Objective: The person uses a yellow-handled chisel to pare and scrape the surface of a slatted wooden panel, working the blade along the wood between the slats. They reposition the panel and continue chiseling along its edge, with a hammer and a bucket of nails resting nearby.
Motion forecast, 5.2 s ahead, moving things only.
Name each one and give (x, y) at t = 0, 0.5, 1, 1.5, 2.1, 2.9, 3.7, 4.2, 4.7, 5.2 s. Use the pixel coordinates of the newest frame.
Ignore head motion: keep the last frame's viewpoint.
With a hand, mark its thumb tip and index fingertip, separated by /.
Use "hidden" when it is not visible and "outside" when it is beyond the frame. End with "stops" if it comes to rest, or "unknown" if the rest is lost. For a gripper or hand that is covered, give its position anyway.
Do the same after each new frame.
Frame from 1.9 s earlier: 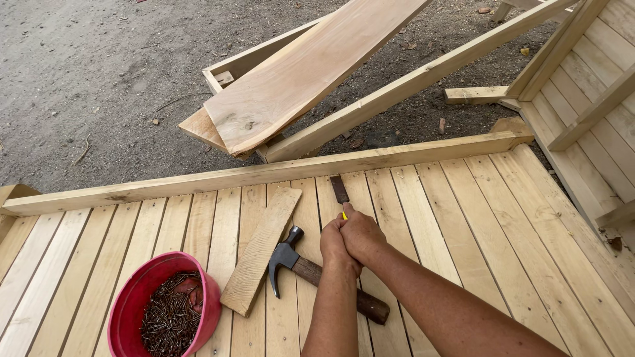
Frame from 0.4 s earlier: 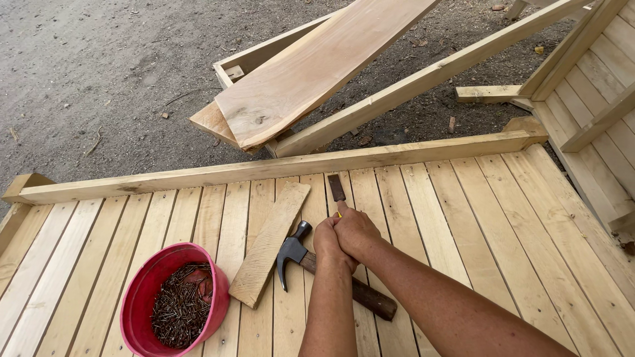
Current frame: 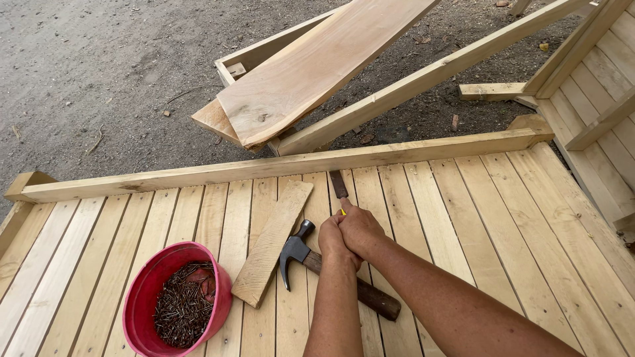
left hand: (339, 216)/(346, 213) (340, 213)/(351, 211) (337, 215)/(350, 214) (321, 210)/(330, 209) (326, 208)/(332, 209) (325, 206)/(333, 216) (331, 206)/(335, 214) (349, 204)/(344, 210) (344, 207)/(346, 216) (349, 206)/(351, 215)
right hand: (342, 223)/(347, 200) (339, 222)/(345, 198) (339, 224)/(344, 200) (333, 211)/(343, 207) (333, 215)/(340, 200) (332, 214)/(338, 197) (339, 211)/(340, 197) (348, 205)/(334, 215) (346, 208)/(335, 207) (353, 205)/(340, 208)

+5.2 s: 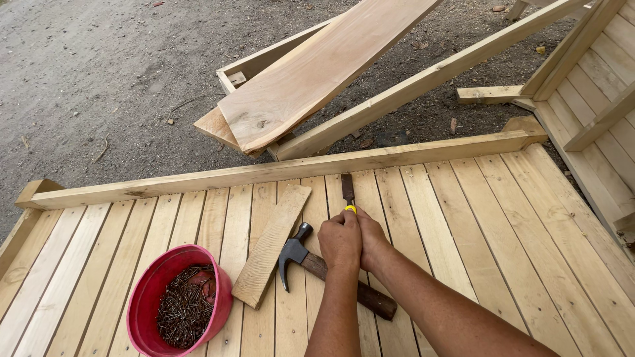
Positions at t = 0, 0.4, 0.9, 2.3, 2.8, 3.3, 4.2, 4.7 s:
left hand: (349, 210)/(350, 218) (331, 211)/(335, 218) (336, 209)/(340, 219) (340, 209)/(343, 219) (343, 209)/(349, 221) (345, 210)/(349, 222) (349, 210)/(354, 222) (351, 212)/(356, 224)
right hand: (353, 209)/(341, 212) (338, 216)/(342, 206) (343, 214)/(337, 209) (350, 210)/(338, 209) (350, 211)/(336, 217) (350, 214)/(338, 211) (355, 210)/(340, 215) (356, 211)/(340, 219)

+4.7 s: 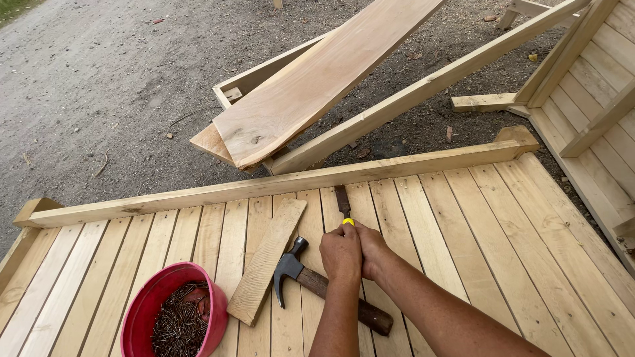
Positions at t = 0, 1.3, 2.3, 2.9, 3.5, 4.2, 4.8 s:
yellow-handled chisel: (348, 223) (350, 221) (332, 224) (319, 253) (338, 226) stops
short wooden offcut plank: (267, 260) (267, 260) (267, 260) (253, 311) stops
left hand: (348, 224)/(353, 235) (351, 219)/(355, 232) (316, 226)/(322, 231) (307, 230)/(297, 228) (340, 223)/(340, 225) (341, 226)/(326, 222) (343, 226)/(327, 223)
right hand: (353, 222)/(338, 230) (355, 219)/(342, 225) (329, 241)/(333, 218) (327, 249)/(320, 255) (340, 242)/(342, 218) (341, 233)/(341, 216) (345, 231)/(344, 218)

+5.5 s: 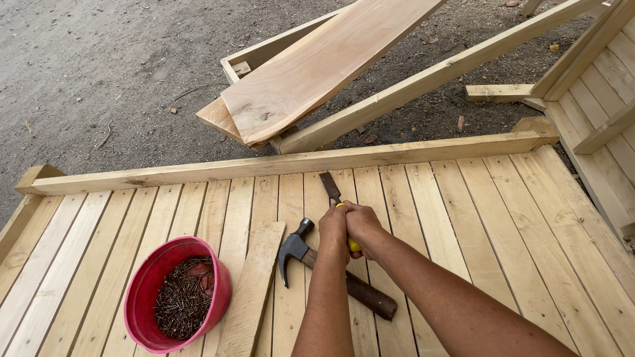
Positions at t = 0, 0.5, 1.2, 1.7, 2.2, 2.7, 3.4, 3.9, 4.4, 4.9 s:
yellow-handled chisel: (341, 208) (339, 207) (323, 207) (323, 204) (326, 204) (324, 206) stops
left hand: (343, 206)/(338, 206) (336, 207)/(341, 214) (315, 208)/(320, 208) (314, 207)/(317, 201) (320, 208)/(319, 203) (317, 214)/(317, 208) (313, 216)/(314, 211) stops
right hand: (349, 216)/(348, 202) (343, 208)/(342, 199) (324, 200)/(328, 195) (323, 205)/(330, 194) (328, 208)/(333, 194) (326, 210)/(331, 196) (323, 212)/(328, 197) stops

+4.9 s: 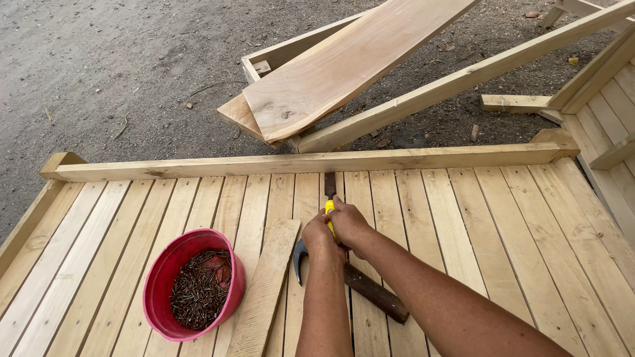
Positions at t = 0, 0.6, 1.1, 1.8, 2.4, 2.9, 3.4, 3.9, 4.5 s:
left hand: (324, 217)/(325, 210) (322, 221)/(323, 213) (329, 218)/(330, 212) (333, 221)/(328, 213) (318, 223)/(316, 217) (313, 219)/(316, 214) (309, 225)/(313, 218) (309, 225)/(313, 218) (313, 222)/(315, 216)
right hand: (332, 211)/(337, 196) (329, 215)/(335, 199) (341, 215)/(348, 192) (370, 263)/(372, 218) (374, 274)/(367, 220) stops

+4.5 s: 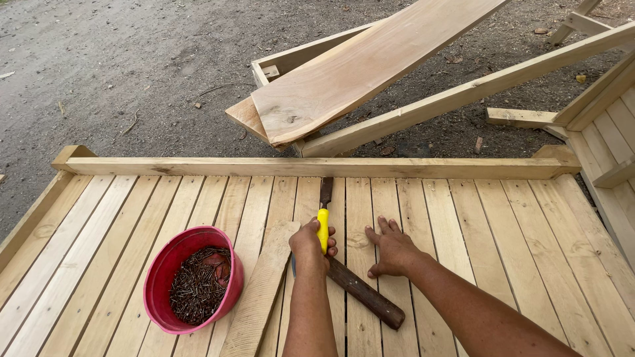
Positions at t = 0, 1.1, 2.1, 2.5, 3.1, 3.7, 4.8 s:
yellow-handled chisel: (323, 214) (345, 210) (365, 201) (359, 206) (359, 207) (352, 209) (346, 209)
left hand: (313, 225)/(316, 219) (335, 207)/(345, 213) (364, 203)/(373, 207) (365, 204)/(372, 211) (362, 208)/(368, 211) (357, 209)/(360, 216) (346, 203)/(347, 211)
right hand: (370, 280)/(368, 228) (349, 216)/(345, 217) (369, 213)/(368, 201) (363, 216)/(368, 225) (363, 212)/(366, 216) (359, 242)/(360, 211) (350, 205)/(343, 207)

